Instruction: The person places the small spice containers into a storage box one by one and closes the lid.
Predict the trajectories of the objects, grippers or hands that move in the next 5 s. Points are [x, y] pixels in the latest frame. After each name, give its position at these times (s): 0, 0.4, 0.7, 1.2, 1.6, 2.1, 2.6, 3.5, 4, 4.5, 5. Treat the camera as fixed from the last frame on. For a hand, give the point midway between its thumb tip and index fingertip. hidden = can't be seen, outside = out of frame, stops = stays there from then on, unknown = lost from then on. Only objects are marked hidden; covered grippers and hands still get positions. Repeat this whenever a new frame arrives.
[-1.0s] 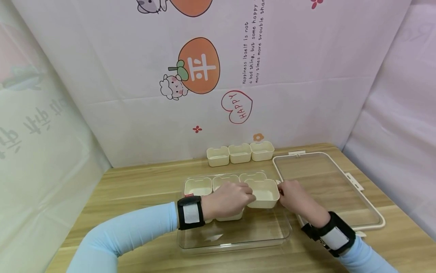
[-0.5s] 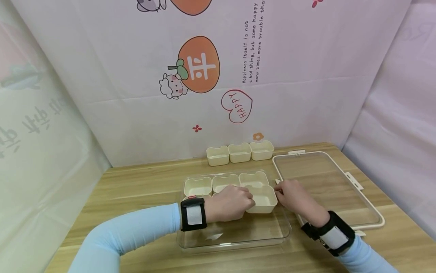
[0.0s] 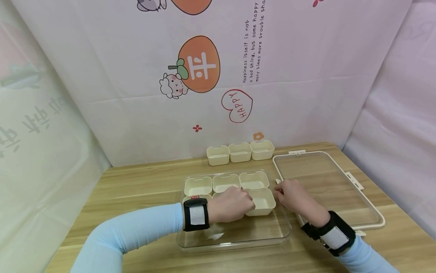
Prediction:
left hand: [247, 207] [247, 208] [248, 209] [249, 210] [247, 210] [248, 213] [243, 193] [228, 163] [225, 156] [220, 155] [219, 155]

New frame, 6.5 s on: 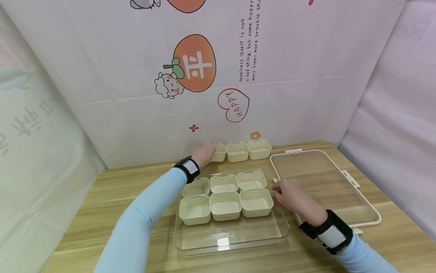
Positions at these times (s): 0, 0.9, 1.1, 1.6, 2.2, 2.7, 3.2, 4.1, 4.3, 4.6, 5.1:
small cream spice container: [216, 153] [211, 151] [210, 151] [208, 153] [205, 163] [200, 169] [196, 179] [198, 195] [199, 199] [201, 206] [206, 217]
left hand: [217, 151] [208, 154] [207, 155] [205, 159] [200, 171] [194, 179] [191, 188] [193, 206] [194, 210] [194, 216] [197, 228]

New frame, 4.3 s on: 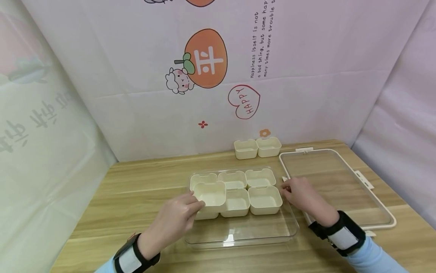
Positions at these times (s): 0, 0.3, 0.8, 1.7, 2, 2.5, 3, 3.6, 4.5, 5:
small cream spice container: [210, 196] [212, 203] [217, 214] [212, 224] [210, 226] [210, 226] [209, 226] [205, 227] stops
left hand: [204, 207] [204, 213] [207, 224] [202, 238] [200, 239] [200, 240] [200, 241] [197, 243] [195, 242] [204, 235]

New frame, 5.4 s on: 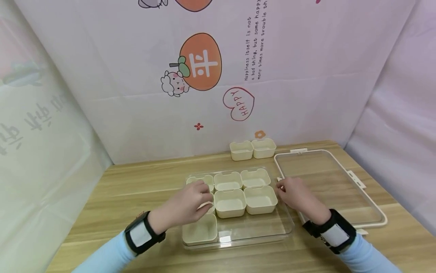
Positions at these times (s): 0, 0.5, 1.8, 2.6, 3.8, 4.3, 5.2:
left hand: [215, 206] [229, 174] [238, 150] [241, 153] [238, 150] [237, 149] [235, 148]

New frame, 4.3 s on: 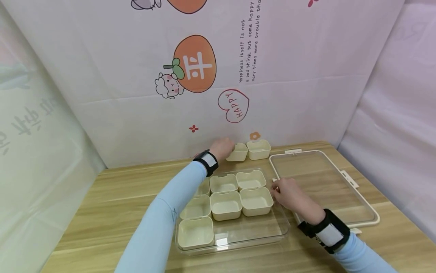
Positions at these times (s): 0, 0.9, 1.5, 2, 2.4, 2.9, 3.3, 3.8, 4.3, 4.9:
small cream spice container: [237, 152] [235, 150] [231, 153] [231, 160] [231, 165] [228, 173] [228, 183] [229, 194] [227, 202] [227, 212]
left hand: [233, 151] [230, 150] [224, 158] [222, 165] [221, 170] [219, 179] [219, 188] [219, 200] [216, 210] [217, 220]

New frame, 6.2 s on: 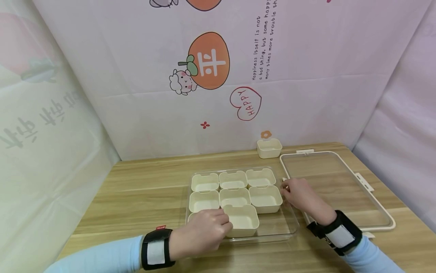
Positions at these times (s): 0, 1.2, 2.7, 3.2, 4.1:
left hand: [225, 228] [224, 232] [226, 234] [228, 234] [242, 212]

